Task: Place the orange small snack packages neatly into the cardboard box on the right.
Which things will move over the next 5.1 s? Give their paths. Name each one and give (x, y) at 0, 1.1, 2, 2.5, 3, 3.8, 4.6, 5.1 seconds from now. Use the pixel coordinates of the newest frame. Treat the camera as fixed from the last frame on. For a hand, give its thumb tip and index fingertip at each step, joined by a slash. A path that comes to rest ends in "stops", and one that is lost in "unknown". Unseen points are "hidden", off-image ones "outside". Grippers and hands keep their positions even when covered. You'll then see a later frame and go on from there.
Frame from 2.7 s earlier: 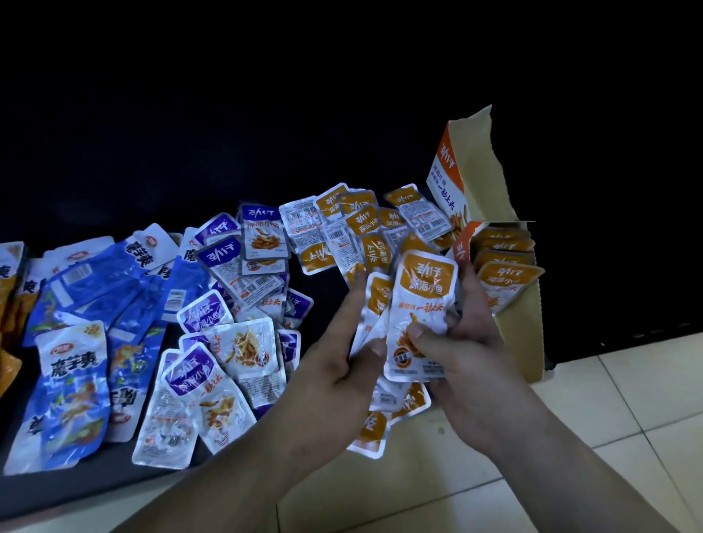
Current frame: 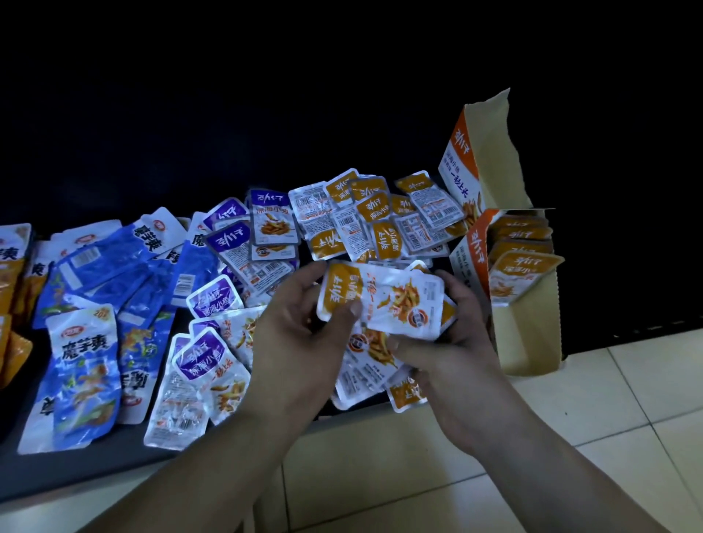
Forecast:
stack of orange snack packets: (382, 313) (403, 328) (409, 324) (462, 299) (528, 296) (504, 322) (486, 305) (472, 326)
left hand: (358, 298)/(336, 262) (398, 359)/(367, 282) (407, 371)/(377, 259) (426, 325)/(411, 240) (468, 262)/(483, 232) (522, 361)/(511, 247) (469, 343)/(455, 308) (433, 332)/(444, 275)
right hand: (388, 344)/(421, 275) (409, 310)/(438, 259) (385, 315)/(428, 263) (485, 291)/(497, 202) (595, 267)/(598, 260) (484, 330)/(505, 262) (492, 300)/(491, 283) (520, 321)/(516, 277)

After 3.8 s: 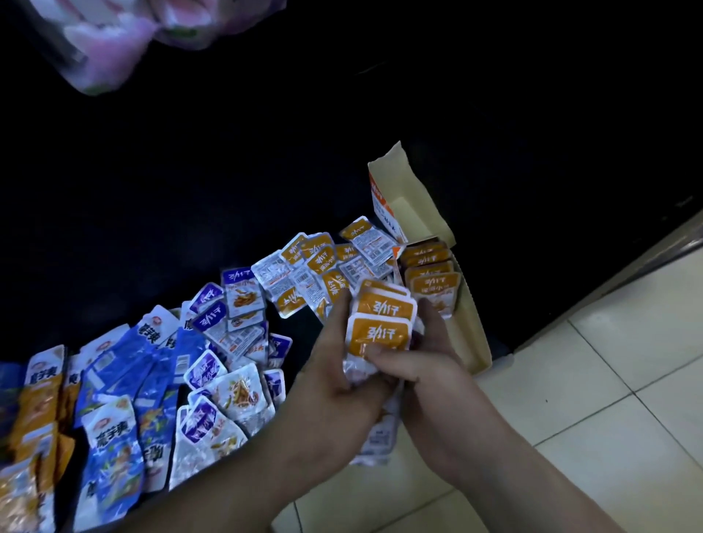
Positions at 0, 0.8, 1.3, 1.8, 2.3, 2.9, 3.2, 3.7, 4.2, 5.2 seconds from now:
stack of orange snack packets: (379, 346) (377, 333) (362, 354) (353, 366) (354, 380) (370, 373) (375, 358) (415, 355) (451, 319) (435, 303)
left hand: (398, 373)/(373, 289) (367, 367)/(357, 341) (336, 365)/(332, 320) (345, 339)/(337, 324) (342, 344)/(327, 346) (367, 359)/(361, 314) (377, 350)/(372, 310) (407, 344)/(378, 287) (445, 319)/(437, 251) (429, 341)/(401, 271)
right hand: (362, 357)/(375, 299) (375, 330)/(382, 314) (387, 343)/(397, 305) (367, 311)/(385, 278) (373, 317)/(373, 331) (408, 301)/(417, 295) (403, 320)/(384, 316) (423, 312)/(419, 291) (451, 334)/(450, 264) (429, 309)/(428, 258)

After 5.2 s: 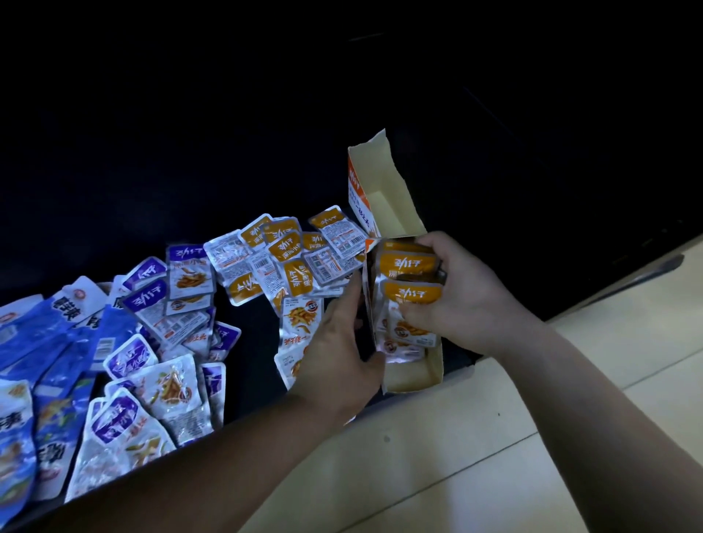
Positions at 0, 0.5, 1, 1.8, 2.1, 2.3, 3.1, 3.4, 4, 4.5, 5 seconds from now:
stack of orange snack packets: (404, 306) (387, 336) (389, 312) (393, 303) (390, 300) (390, 302) (390, 310) (388, 309) (390, 302) (390, 312) (380, 308)
left hand: (392, 345)/(372, 266) (365, 353)/(362, 291) (357, 353)/(358, 295) (380, 320)/(358, 268) (380, 322)/(355, 264) (375, 322)/(355, 264) (378, 344)/(373, 314) (395, 326)/(407, 319) (407, 351)/(403, 303) (376, 373)/(381, 330) (287, 396)/(265, 359)
right hand: (397, 311)/(403, 256) (383, 364)/(375, 300) (395, 334)/(402, 265) (389, 328)/(438, 265) (379, 324)/(439, 254) (386, 330)/(440, 266) (401, 329)/(412, 321) (402, 328)/(413, 328) (403, 324)/(415, 324) (409, 335)/(426, 325) (298, 388)/(287, 382)

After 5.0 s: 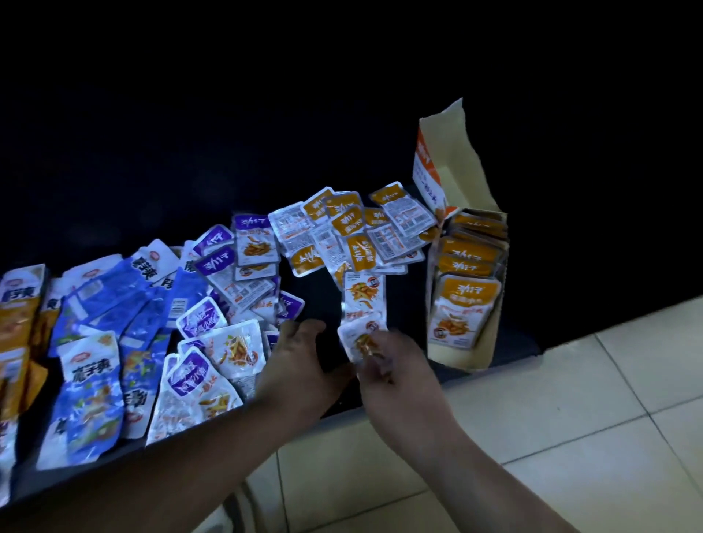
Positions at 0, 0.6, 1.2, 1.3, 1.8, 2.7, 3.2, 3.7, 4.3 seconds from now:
small stack of orange snack packets: (366, 344) (356, 324) (352, 305) (343, 306) (356, 328) (383, 264) (385, 295) (400, 306) (393, 303)
orange snack packet: (364, 295) (358, 287) (352, 297) (344, 299) (356, 327) (386, 265) (386, 296) (401, 306) (394, 303)
orange snack packet: hidden hidden hidden hidden hidden hidden hidden (354, 243) (279, 225)
loose pile of orange snack packets: (351, 229) (351, 229) (351, 229) (351, 229) (351, 229) (350, 233) (352, 237) (374, 249) (360, 252)
left hand: (351, 368)/(327, 330) (335, 304)/(336, 295) (339, 297)/(341, 304) (327, 294)/(329, 302) (350, 341)/(353, 258) (351, 230)/(344, 194) (361, 274)/(367, 253) (379, 260)/(341, 227) (257, 209)/(246, 202)
right hand: (367, 360)/(356, 353) (352, 353)/(364, 310) (348, 337)/(366, 295) (342, 332)/(359, 289) (365, 345)/(332, 294) (385, 249)/(401, 196) (387, 281)/(392, 234) (403, 294)/(409, 253) (399, 290)/(406, 246)

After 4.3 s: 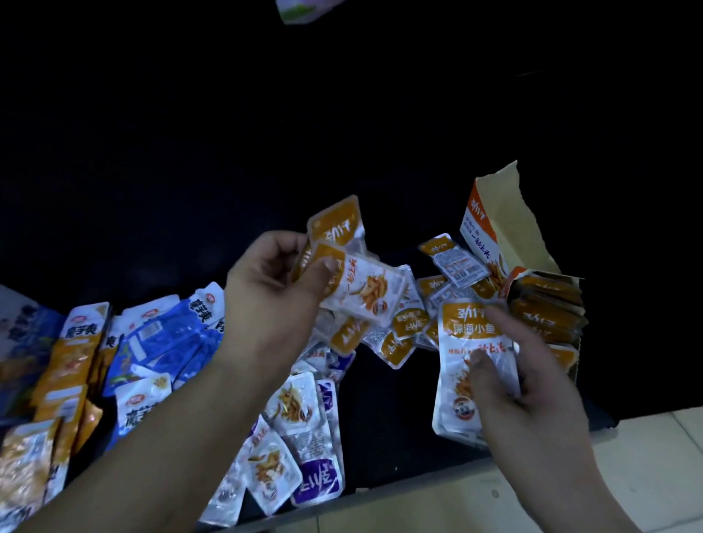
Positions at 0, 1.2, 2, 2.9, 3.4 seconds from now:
small stack of orange snack packets: (470, 368) (449, 444) (510, 439) (534, 439) (533, 429)
orange snack packet: (357, 284) (446, 438) (510, 439) (534, 439) hidden
orange snack packet: hidden hidden (443, 384) (440, 369) (528, 425)
left hand: (336, 267)/(327, 260) (447, 361)/(449, 344) (483, 442)/(492, 385) (428, 381)/(433, 379) (565, 507)/(546, 415)
right hand: (477, 355)/(487, 310) (462, 391)/(458, 341) (503, 409)/(525, 367) (538, 404)/(554, 363) (588, 381)/(561, 354)

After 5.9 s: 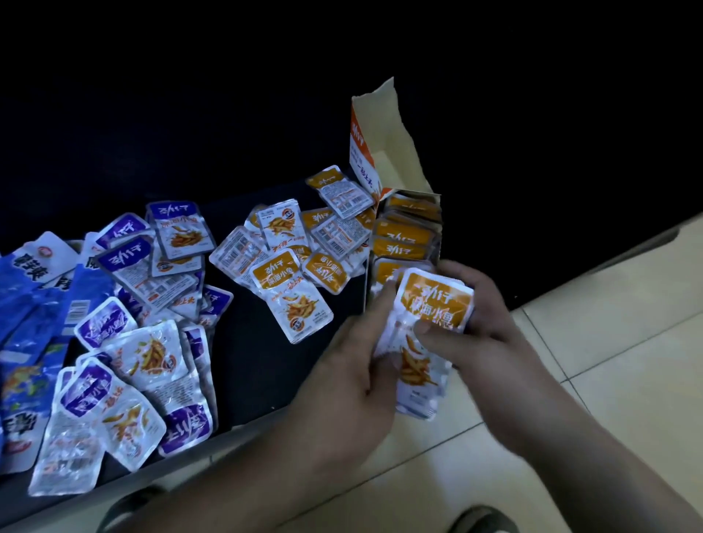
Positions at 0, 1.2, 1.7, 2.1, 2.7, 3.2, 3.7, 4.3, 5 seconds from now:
small stack of orange snack packets: (423, 341) (402, 295) (404, 297) (404, 296) (406, 302) (401, 297) (372, 308) stops
orange snack packet: (423, 341) (401, 296) (405, 298) (405, 298) (408, 310) (402, 298) hidden hidden (409, 306)
loose pile of orange snack packets: (297, 247) (297, 247) (297, 247) (297, 247) (297, 247) (297, 247) (297, 247) (279, 247) (284, 263)
left hand: (394, 346)/(391, 270) (399, 344)/(410, 338) (410, 329)/(415, 326) (394, 326)/(410, 326) (375, 337)/(383, 316) (382, 337)/(396, 328) (316, 325)/(326, 312) (269, 296)/(253, 256) (265, 306)/(262, 268)
right hand: (410, 330)/(432, 260) (392, 310)/(398, 242) (404, 313)/(430, 266) (397, 311)/(428, 254) (396, 321)/(433, 245) (393, 303)/(406, 235) (338, 292)/(335, 249) (275, 201)/(301, 192) (290, 259)/(294, 251)

